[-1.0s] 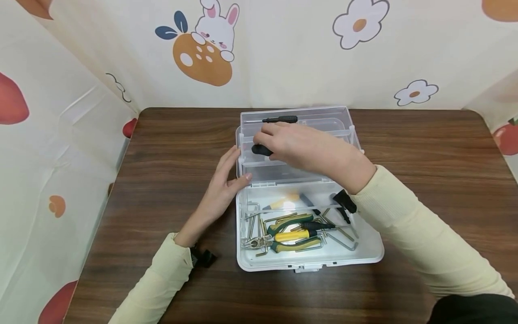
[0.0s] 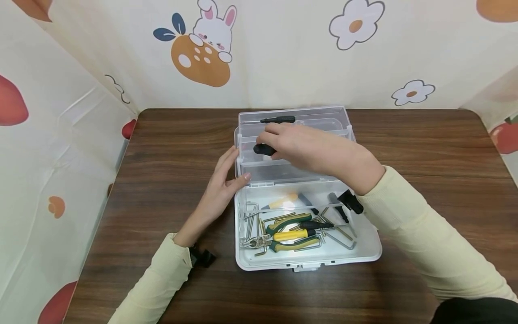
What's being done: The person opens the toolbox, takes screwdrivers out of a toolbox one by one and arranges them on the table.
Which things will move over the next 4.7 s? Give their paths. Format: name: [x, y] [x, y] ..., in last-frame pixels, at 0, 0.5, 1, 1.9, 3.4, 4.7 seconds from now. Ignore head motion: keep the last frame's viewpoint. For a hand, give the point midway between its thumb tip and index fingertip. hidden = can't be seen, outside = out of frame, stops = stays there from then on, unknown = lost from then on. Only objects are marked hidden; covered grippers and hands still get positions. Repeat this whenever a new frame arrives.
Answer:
large black screwdriver: [271, 151] [295, 142] [338, 140] [393, 164] [382, 187] [384, 188]
right hand: [266, 154] [286, 144] [331, 142] [384, 166] [375, 176] [308, 146]

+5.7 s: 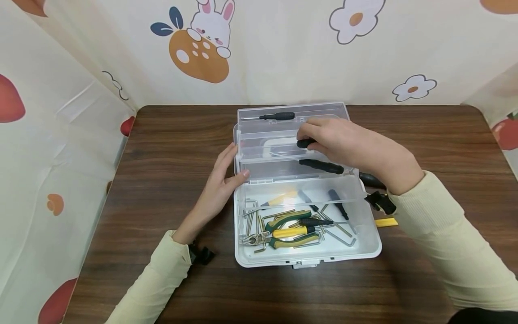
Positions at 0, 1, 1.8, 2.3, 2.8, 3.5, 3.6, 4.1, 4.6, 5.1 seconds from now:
small black screwdriver: [312, 142] [318, 140] [374, 133] [391, 143] [382, 161] [381, 167] stops
right hand: [306, 146] [314, 143] [370, 134] [387, 146] [376, 163] [373, 164] [371, 159] [359, 126] [320, 110] [283, 117]

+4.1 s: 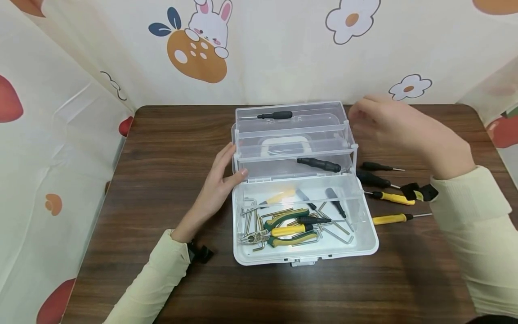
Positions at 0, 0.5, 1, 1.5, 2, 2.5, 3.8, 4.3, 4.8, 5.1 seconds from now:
small black screwdriver: [270, 115] [270, 115] [270, 115] [269, 120] [269, 124] [271, 124] [349, 114] [384, 125] [379, 148] [378, 154]
right hand: [356, 125] [317, 109] [280, 117] [275, 124] [278, 122] [280, 122] [362, 118] [396, 130] [392, 154] [390, 158]

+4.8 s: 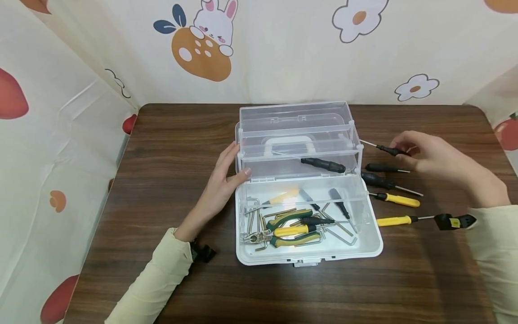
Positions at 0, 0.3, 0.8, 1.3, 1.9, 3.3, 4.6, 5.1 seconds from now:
small black screwdriver: [385, 148] [384, 155] [381, 159] stops
small black screwdriver: [320, 221] [320, 221] [320, 221] [320, 221] [320, 221] hidden [330, 226] [346, 222]
right hand: [398, 155] [395, 159] [393, 162] [391, 165] [357, 203] [312, 223] [334, 233] [350, 226]

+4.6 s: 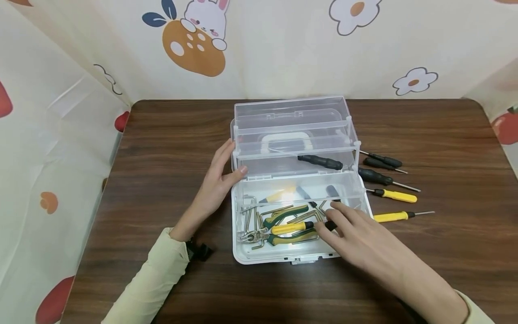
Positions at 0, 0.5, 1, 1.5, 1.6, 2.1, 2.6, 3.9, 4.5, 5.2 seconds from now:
small black screwdriver: [328, 226] [344, 223] [403, 202] [405, 199] [405, 199] [401, 201] [395, 203] stops
yellow-handled screwdriver: [303, 226] [303, 226] [303, 226] [303, 226] [303, 226] [303, 226] [303, 226] [290, 227] [285, 226] [305, 222]
right hand: [332, 232] [348, 226] [392, 209] [396, 206] [396, 206] [395, 206] [391, 210] [290, 231] [293, 228] [305, 227]

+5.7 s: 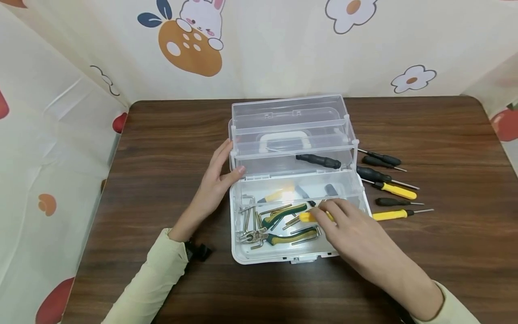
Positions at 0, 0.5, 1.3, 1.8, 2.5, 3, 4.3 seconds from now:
yellow-handled screwdriver: [328, 216] [341, 217] [382, 207] [396, 221] [397, 228] [393, 225] [393, 225]
right hand: [325, 222] [337, 219] [384, 208] [399, 224] [396, 227] [372, 180] [355, 161]

